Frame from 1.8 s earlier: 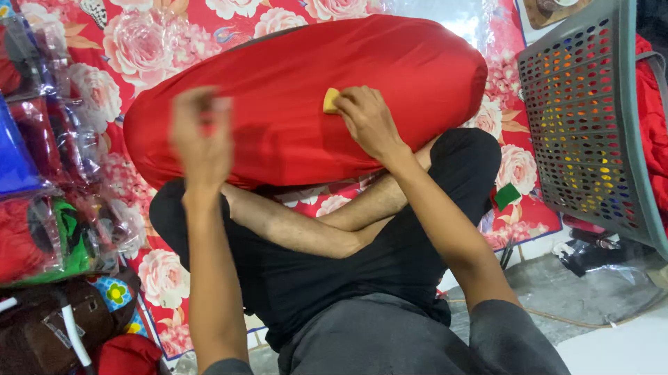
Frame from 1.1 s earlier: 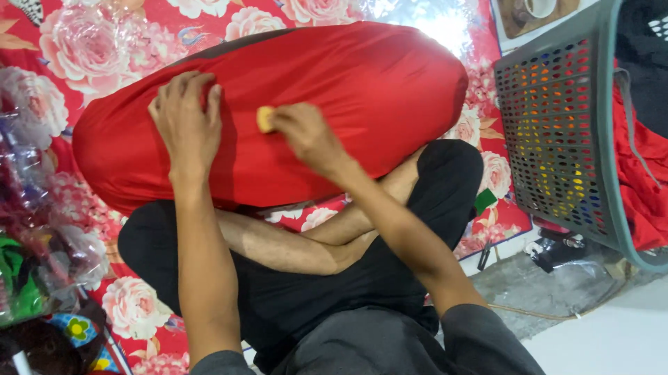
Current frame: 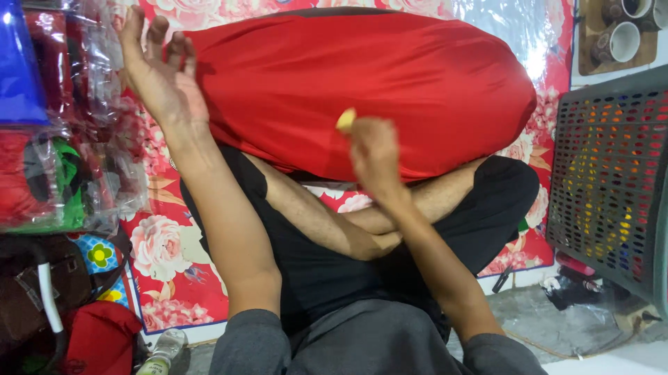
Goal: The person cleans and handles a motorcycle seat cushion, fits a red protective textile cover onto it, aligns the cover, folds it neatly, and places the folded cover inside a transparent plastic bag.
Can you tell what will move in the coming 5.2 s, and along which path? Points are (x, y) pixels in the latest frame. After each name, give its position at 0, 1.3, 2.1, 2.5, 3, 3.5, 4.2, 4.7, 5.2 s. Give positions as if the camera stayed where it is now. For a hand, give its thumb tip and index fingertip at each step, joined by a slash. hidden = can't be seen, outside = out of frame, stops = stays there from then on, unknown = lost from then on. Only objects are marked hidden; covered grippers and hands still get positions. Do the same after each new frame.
yellow sponge: (347, 121) (335, 92) (346, 60) (343, 8) (471, 25) (410, 57) (400, 113) (323, 164) (450, 140)
red fabric seat cover: (350, 96) (340, 101) (348, 95) (348, 97) (347, 99) (349, 96) (346, 95) (351, 93) (383, 103)
left hand: (132, 23)/(138, 8) (212, 52)/(195, 43) (214, 51)/(203, 44) (217, 52)/(214, 47) (215, 51)/(212, 47) (213, 48)/(212, 47) (212, 45)/(211, 42) (210, 43)/(206, 36) (351, 72)/(350, 61)
right hand: (358, 138)/(348, 130) (344, 109)/(343, 91) (368, 72)/(349, 54) outside/(343, 9) (485, 33)/(488, 25) (419, 70)/(406, 60) (406, 133)/(403, 119) (339, 180)/(329, 166) (455, 159)/(457, 150)

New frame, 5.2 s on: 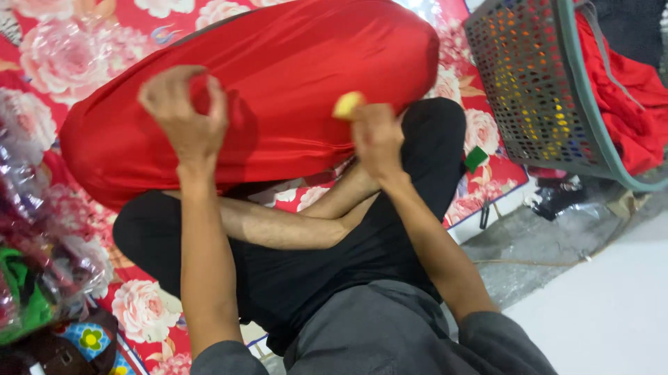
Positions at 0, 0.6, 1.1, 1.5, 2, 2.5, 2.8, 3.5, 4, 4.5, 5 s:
yellow sponge: (348, 105) (377, 61) (426, 27) (424, 22) outside (413, 12) (442, 40) (445, 65) (266, 113) (81, 198) (85, 220)
red fabric seat cover: (256, 96) (274, 88) (272, 90) (273, 88) (273, 90) (266, 93) (264, 93) (262, 98) (262, 98) (257, 102) (248, 97)
left hand: (209, 80)/(201, 71) (232, 73)/(222, 72) (238, 74)/(229, 75) (242, 74)/(232, 76) (244, 76)/(230, 77) (240, 77)/(228, 79) (240, 79)/(228, 79) (212, 87)/(213, 94) (301, 183)/(298, 184) (296, 175)/(302, 173) (302, 172)/(299, 176)
right hand: (361, 121)/(357, 111) (393, 78)/(384, 68) (435, 36)/(438, 26) (436, 29)/(431, 33) (356, 1)/(352, 2) (425, 16)/(423, 19) (445, 43)/(445, 40) (445, 73)/(449, 64) (280, 128)/(270, 121) (95, 192)/(92, 192) (97, 214)/(92, 211)

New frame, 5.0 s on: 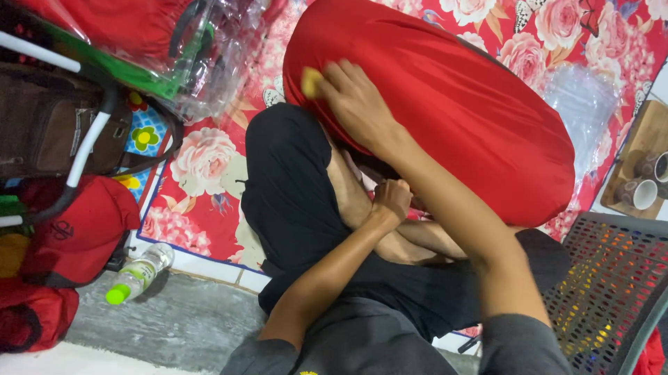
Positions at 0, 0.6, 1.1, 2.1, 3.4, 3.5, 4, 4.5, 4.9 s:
yellow sponge: (311, 82) (328, 31) (296, 16) (356, 1) (460, 67) (481, 78) (496, 88) (541, 146) (572, 196)
red fabric seat cover: (428, 112) (432, 109) (434, 113) (425, 114) (429, 125) (431, 126) (436, 127) (440, 124) (442, 125)
right hand: (323, 88)/(322, 82) (349, 34)/(337, 25) (305, 14)/(300, 23) (375, 10)/(379, 12) (461, 80)/(464, 68) (487, 96)/(487, 81) (501, 107)/(499, 89) (540, 163)/(544, 149) (572, 207)/(577, 201)

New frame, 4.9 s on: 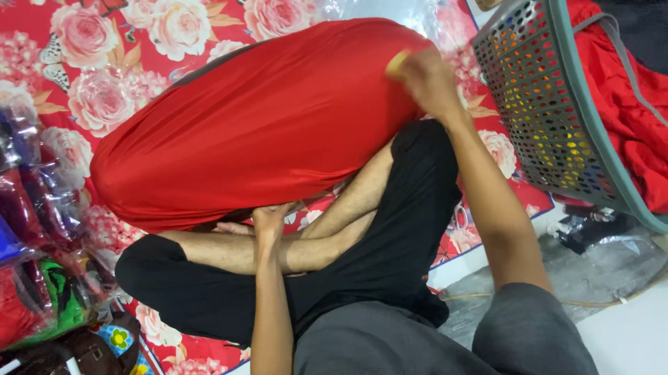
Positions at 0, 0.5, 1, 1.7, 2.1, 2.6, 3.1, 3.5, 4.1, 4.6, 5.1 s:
yellow sponge: (398, 65) (424, 90) (426, 132) (460, 103) (469, 98) (459, 122) hidden hidden hidden hidden hidden
red fabric seat cover: (266, 123) (271, 120) (275, 124) (269, 125) (268, 127) (268, 127) (269, 123) (269, 115) (263, 111) (258, 118) (242, 137)
left hand: (296, 200)/(295, 200) (287, 198)/(290, 198) (290, 194)/(291, 198) (292, 196)/(295, 198) (293, 193)/(295, 197) (296, 195)/(296, 200) (297, 193)/(296, 196) (299, 187)/(298, 190) (298, 179)/(300, 184) (294, 187)/(294, 193) (292, 189)/(292, 192)
right hand: (408, 72)/(405, 63) (417, 97)/(420, 86) (426, 139)/(417, 136) (461, 110)/(460, 101) (471, 104)/(467, 95) (459, 106)/(462, 105) (434, 105)/(439, 106) (427, 87)/(431, 88) (436, 61)/(436, 63) (444, 50)/(440, 53) (355, 62)/(355, 63)

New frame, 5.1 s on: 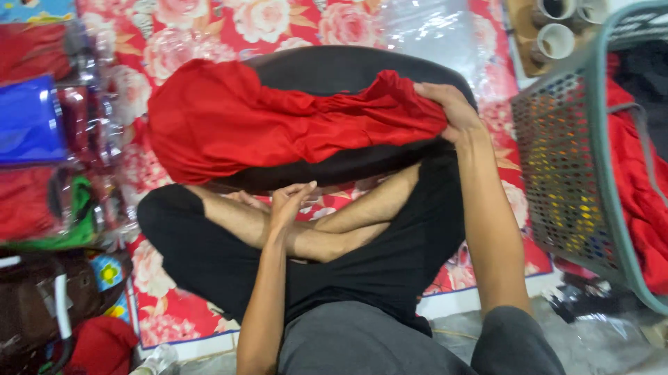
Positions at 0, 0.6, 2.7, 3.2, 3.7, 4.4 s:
red fabric seat cover: (292, 122) (255, 122) (335, 92) (349, 118) (323, 129) (292, 135)
left hand: (319, 183)/(316, 187) (170, 138)/(178, 143) (72, 129)/(84, 117) (150, 190)/(125, 130) unknown
right hand: (411, 88)/(410, 89) (374, 107)/(361, 93) outside/(667, 56) (640, 54)/(643, 45) (606, 96)/(593, 78) (547, 101)/(529, 95)

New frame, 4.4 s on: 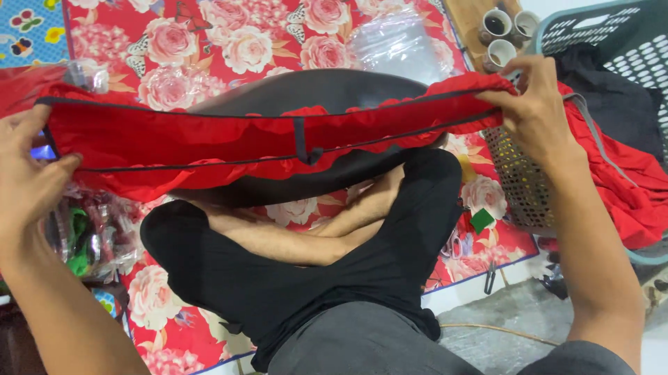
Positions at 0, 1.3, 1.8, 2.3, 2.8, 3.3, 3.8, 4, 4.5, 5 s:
red fabric seat cover: (292, 139) (308, 139) (298, 147) (327, 122) (332, 128) (323, 135) (308, 34) (323, 86) (321, 105) (310, 108)
left hand: (73, 159)/(53, 105) (68, 160)/(70, 144) unknown
right hand: (497, 92)/(483, 88) (461, 115)/(479, 96) (485, 125)/(473, 116) (525, 99)/(505, 73) (512, 122)/(513, 65) (540, 66)/(517, 51) unknown

